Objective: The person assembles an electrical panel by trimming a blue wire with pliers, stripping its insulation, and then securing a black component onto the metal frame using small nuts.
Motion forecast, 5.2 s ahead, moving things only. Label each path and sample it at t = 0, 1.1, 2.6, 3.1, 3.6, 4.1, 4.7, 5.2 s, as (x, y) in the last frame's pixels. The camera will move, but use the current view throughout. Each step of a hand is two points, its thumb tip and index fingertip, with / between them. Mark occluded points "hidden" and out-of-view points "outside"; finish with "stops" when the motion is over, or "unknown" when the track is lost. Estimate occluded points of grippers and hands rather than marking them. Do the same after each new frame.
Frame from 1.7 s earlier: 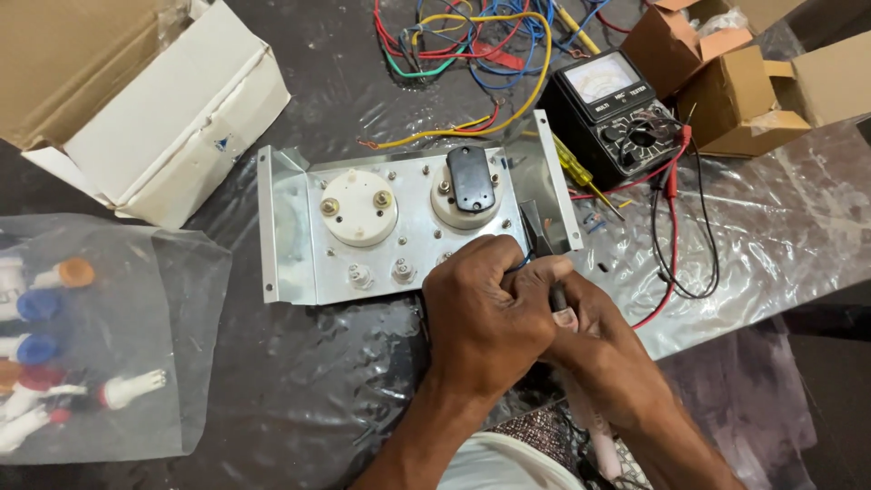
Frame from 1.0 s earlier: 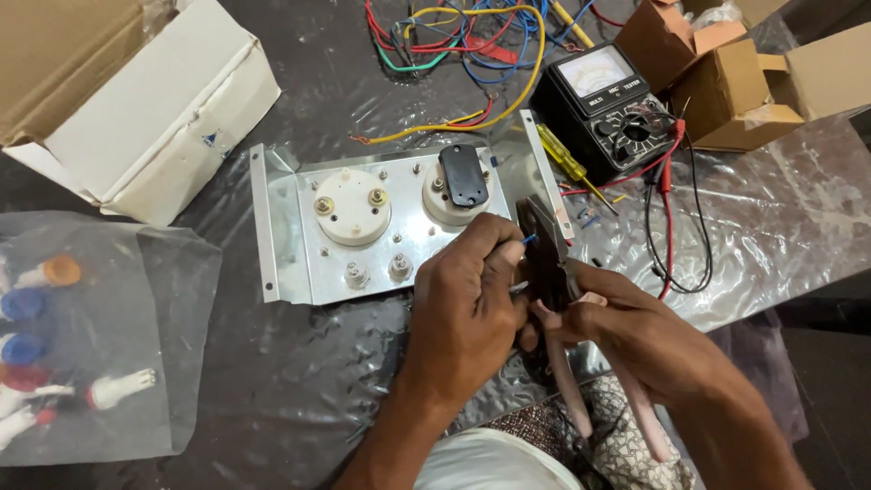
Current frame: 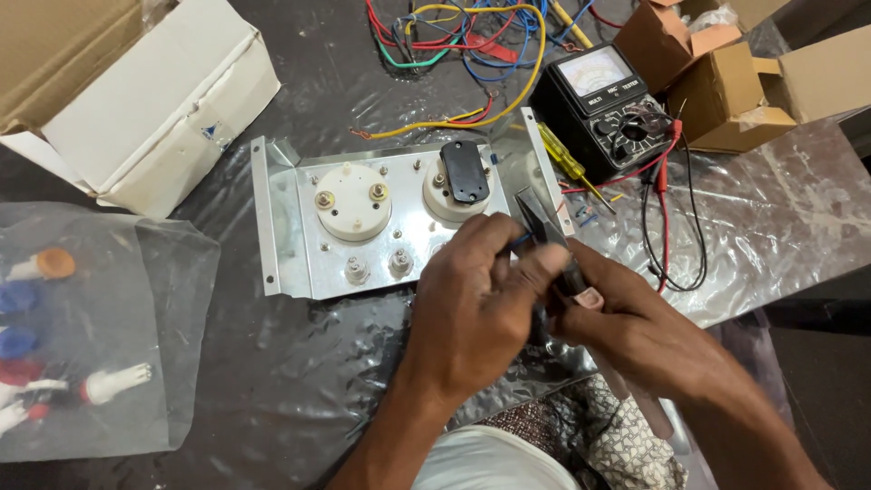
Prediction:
pliers with pale pink handles: (580, 291) (559, 298) (589, 248) hidden hidden hidden (610, 204) (610, 204)
short blue wire: (519, 242) (515, 247) (485, 212) (464, 154) hidden hidden hidden hidden
metal panel frame with two round meters: (407, 214) (407, 214) (369, 215) (363, 186) (378, 183) (380, 180) (380, 179) (387, 192)
black rectangular component: (464, 171) (464, 171) (464, 171) (464, 171) (434, 126) (438, 125) (438, 124) (445, 141)
left hand: (553, 250)/(525, 266) (542, 242)/(502, 282) (477, 228)/(481, 205) (464, 164)/(456, 153) (423, 176)/(421, 103) (418, 181)/(422, 107) (418, 180)/(422, 109) (413, 177)/(432, 136)
right hand: (564, 320)/(540, 271) (528, 316)/(513, 271) (548, 199)/(570, 168) (475, 201)/(469, 164) (473, 150)/(485, 135) (470, 148)/(494, 168) (476, 144)/(497, 161) (492, 177)/(506, 176)

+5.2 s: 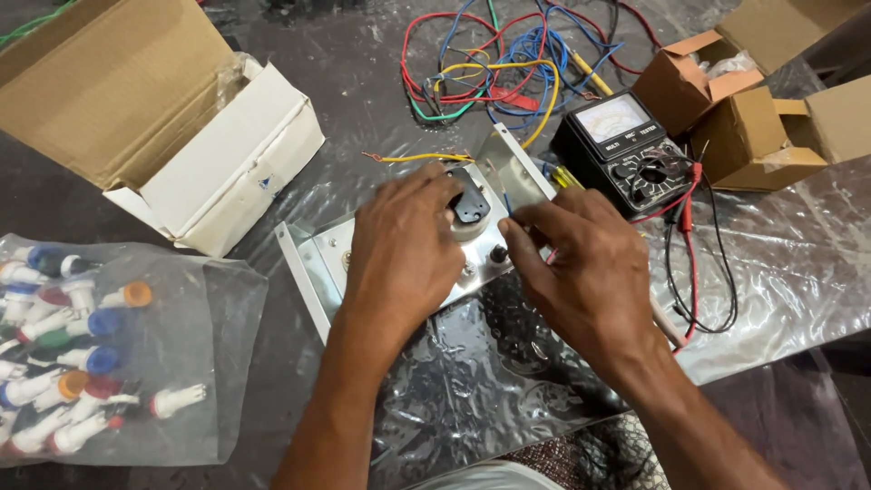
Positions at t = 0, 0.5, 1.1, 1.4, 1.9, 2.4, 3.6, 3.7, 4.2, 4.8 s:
short blue wire: hidden (528, 227) (549, 267) (541, 286) (543, 292) stops
left hand: (439, 225)/(457, 189) (519, 235)/(521, 221) (531, 274)/(536, 268) (523, 301)/(533, 296) (513, 306)/(535, 293) (521, 303)/(537, 295) (508, 302)/(534, 290) stops
right hand: (509, 227)/(522, 225) (552, 262)/(552, 239) (573, 268)/(572, 260) (586, 279)/(568, 285) (555, 300)/(566, 291) (558, 302)/(588, 271) (609, 302)/(573, 291) (568, 315)/(583, 273) (622, 301)/(588, 319) (586, 316)/(582, 300)

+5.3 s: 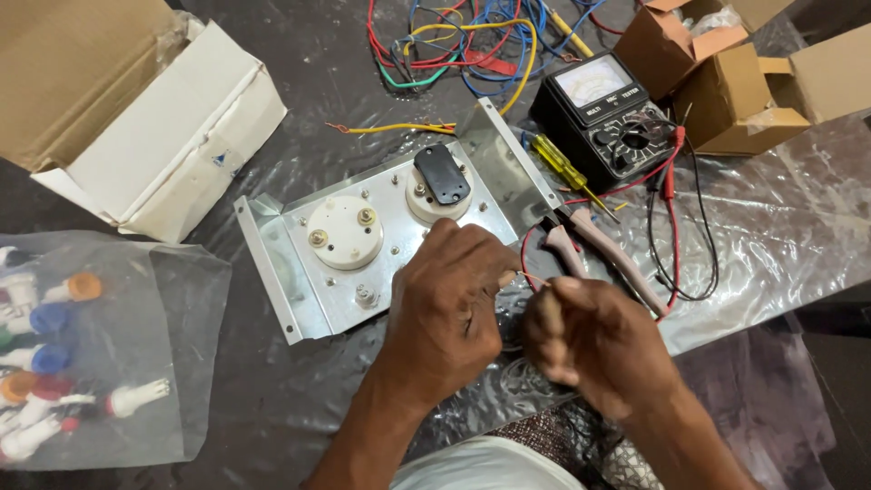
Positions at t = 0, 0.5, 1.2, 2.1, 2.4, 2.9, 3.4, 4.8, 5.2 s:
left hand: (485, 279)/(514, 265) (487, 281)/(517, 266) (498, 281)/(519, 265) (505, 280)/(529, 247) (494, 273)/(522, 250) (510, 271)/(522, 255) (512, 268)/(516, 265) (506, 269)/(504, 267) (510, 273)/(507, 273)
right hand: (575, 287)/(546, 298) (569, 284)/(569, 313) (542, 281)/(539, 266) (554, 256)/(535, 257) (558, 267)/(542, 259) (547, 260)/(533, 265) (534, 274)/(523, 275) (526, 281)/(518, 272) (529, 287)/(533, 265)

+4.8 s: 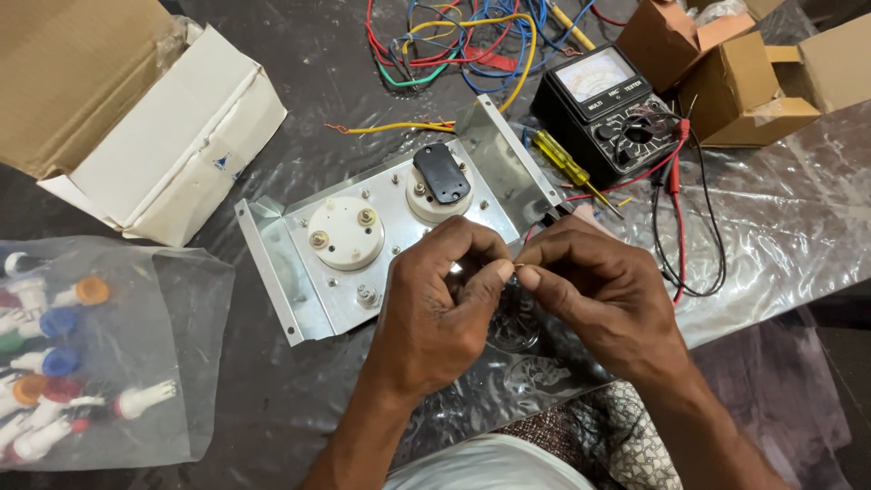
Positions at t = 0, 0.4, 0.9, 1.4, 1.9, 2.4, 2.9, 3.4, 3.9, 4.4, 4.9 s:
short blue wire: (514, 269) (517, 274) (523, 257) (518, 263) (509, 252) (511, 247) (397, 350) stops
metal panel frame with two round meters: (395, 223) (395, 223) (395, 223) (395, 223) (395, 223) (395, 223) (395, 223) (396, 239) (393, 238) (388, 240) (386, 244)
black rectangular component: (441, 173) (441, 173) (441, 173) (441, 173) (441, 173) (441, 173) (441, 173) (457, 194) (454, 202) (455, 210) (458, 223)
left hand: (506, 267)/(504, 266) (510, 271)/(507, 271) (510, 262)/(514, 264) (506, 263)/(505, 275) (493, 246)/(508, 252) (503, 252)/(512, 249) (454, 259)/(482, 216) (460, 233)/(436, 139) (446, 232)/(449, 159) (455, 243)/(453, 169) (449, 253)/(462, 179)
right hand: (526, 279)/(519, 270) (530, 285)/(533, 263) (534, 269)/(527, 263) (526, 276)/(531, 263) (533, 262)/(523, 252) (531, 247)/(526, 240) (543, 222)/(553, 175) (539, 251)/(539, 219) (484, 214)/(476, 192) (485, 218)/(475, 202) (488, 233)/(482, 204)

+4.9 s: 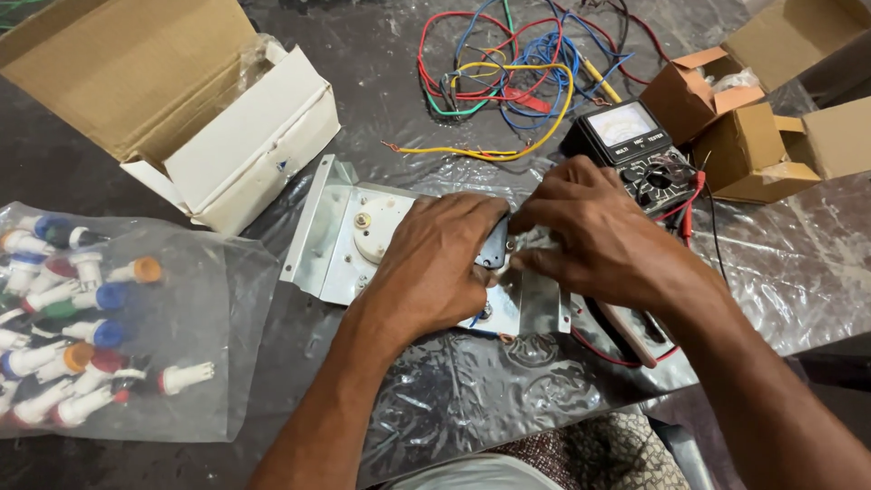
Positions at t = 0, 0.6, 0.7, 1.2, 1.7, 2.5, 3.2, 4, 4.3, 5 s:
black rectangular component: (493, 245) (499, 261) stops
left hand: (482, 271)/(501, 205) (483, 288)/(511, 230) (479, 290)/(511, 231) (485, 296)/(516, 235) (485, 295)/(518, 237) (484, 297)/(517, 235) (499, 294)/(515, 233) (486, 298)/(516, 231) stops
right hand: (520, 256)/(516, 229) (528, 281)/(523, 252) (530, 276)/(526, 250) (535, 276)/(535, 257) (531, 283)/(531, 256) (530, 290)/(530, 264) (526, 286)/(531, 270) (530, 286)/(531, 265) (525, 288)/(528, 269) (521, 289)/(529, 272)

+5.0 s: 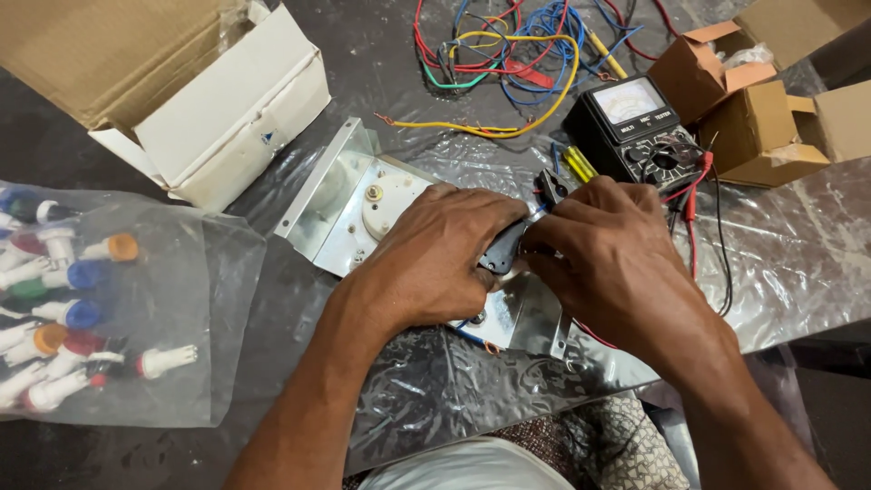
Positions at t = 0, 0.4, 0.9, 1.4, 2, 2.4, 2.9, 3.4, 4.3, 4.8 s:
left hand: (493, 278)/(519, 209) (494, 283)/(517, 208) (500, 282)/(518, 210) (497, 283)/(517, 208) (495, 284)/(517, 207) (501, 282)/(518, 209) (496, 283)/(517, 208) (494, 283)/(517, 209) (495, 253)/(504, 215) (498, 256)/(509, 216)

